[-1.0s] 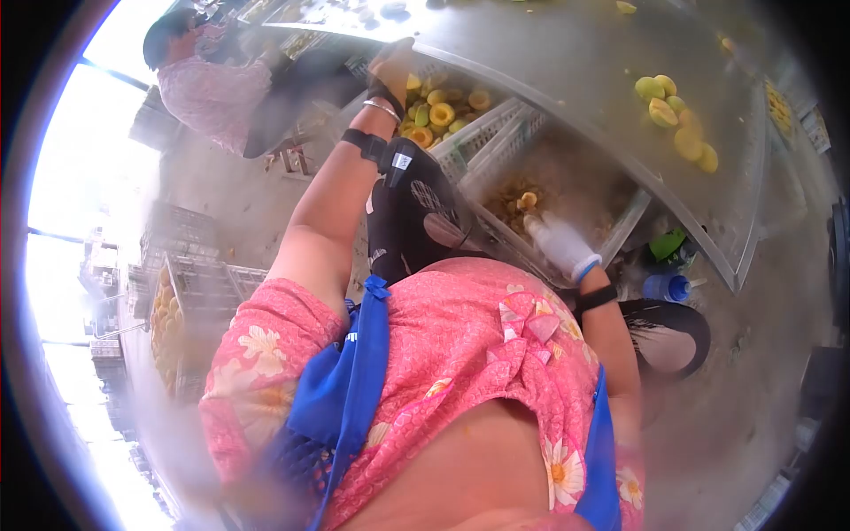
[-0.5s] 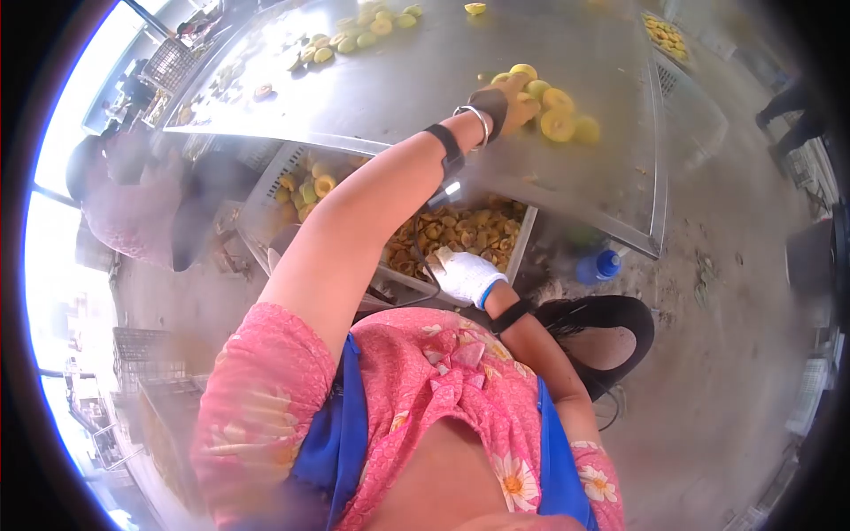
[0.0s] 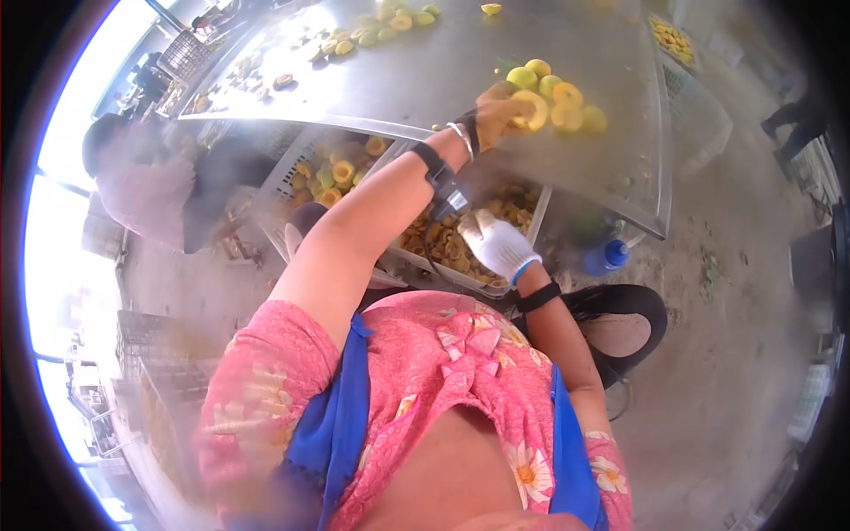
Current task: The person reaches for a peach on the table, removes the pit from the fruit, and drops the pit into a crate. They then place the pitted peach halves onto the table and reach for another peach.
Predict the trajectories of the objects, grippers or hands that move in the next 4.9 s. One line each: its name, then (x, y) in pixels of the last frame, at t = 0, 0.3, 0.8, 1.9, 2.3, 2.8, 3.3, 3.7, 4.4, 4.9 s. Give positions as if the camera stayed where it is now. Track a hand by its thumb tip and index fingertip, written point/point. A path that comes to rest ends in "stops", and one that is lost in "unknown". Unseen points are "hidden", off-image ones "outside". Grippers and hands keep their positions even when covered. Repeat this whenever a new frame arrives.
yellow peach half: (529, 110) (457, 127) (469, 159) (467, 178) (457, 170) hidden hidden hidden hidden hidden
yellow peach half: (567, 118) (567, 118) (567, 118) (567, 118) (567, 118) (567, 118) (567, 118) (582, 142) (393, 161) (378, 183)
small metal pitting knife: hidden hidden (480, 167) (458, 195) (452, 185) hidden hidden hidden (438, 173) (417, 173)
left hand: (528, 109)/(528, 97) (440, 112)/(463, 108) (484, 170)/(470, 135) (468, 135)/(482, 174) (438, 129)/(474, 153) (323, 102)/(327, 97) (582, 109)/(587, 83) (580, 144)/(585, 124) (402, 128)/(425, 118) (395, 152)/(419, 136)
right hand: (464, 228)/(475, 222) (485, 206)/(481, 197) (479, 182)/(479, 174) (460, 201)/(458, 224) (469, 195)/(457, 220) (452, 241)/(461, 246) (436, 251)/(448, 243) (454, 269)/(466, 260) (439, 202)/(445, 193) (410, 198)/(425, 183)

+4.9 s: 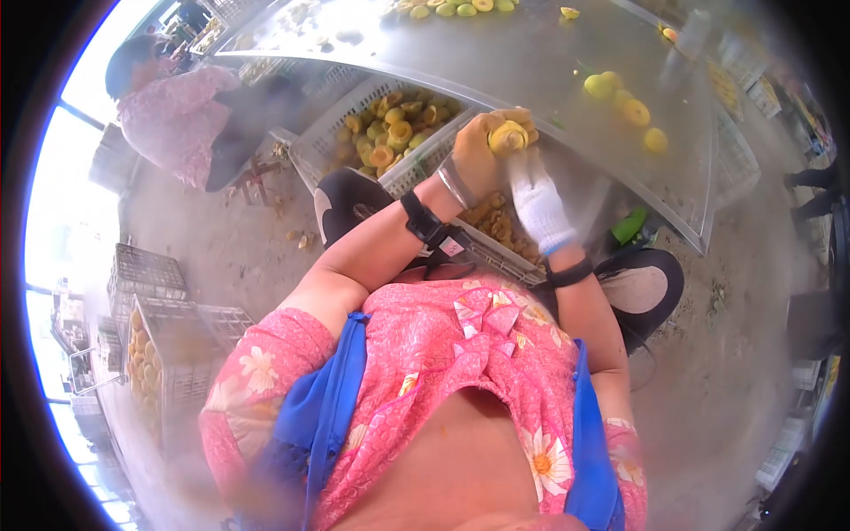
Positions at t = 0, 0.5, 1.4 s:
yellow peach half: (509, 138) (500, 139) (487, 158)
small metal pitting knife: (515, 146) (497, 153) (477, 164)
left hand: (502, 122)/(522, 116) (489, 96)/(520, 129) (482, 107)/(498, 149)
right hand: (510, 164)/(516, 158) (498, 171)/(497, 165) (488, 176)/(475, 200)

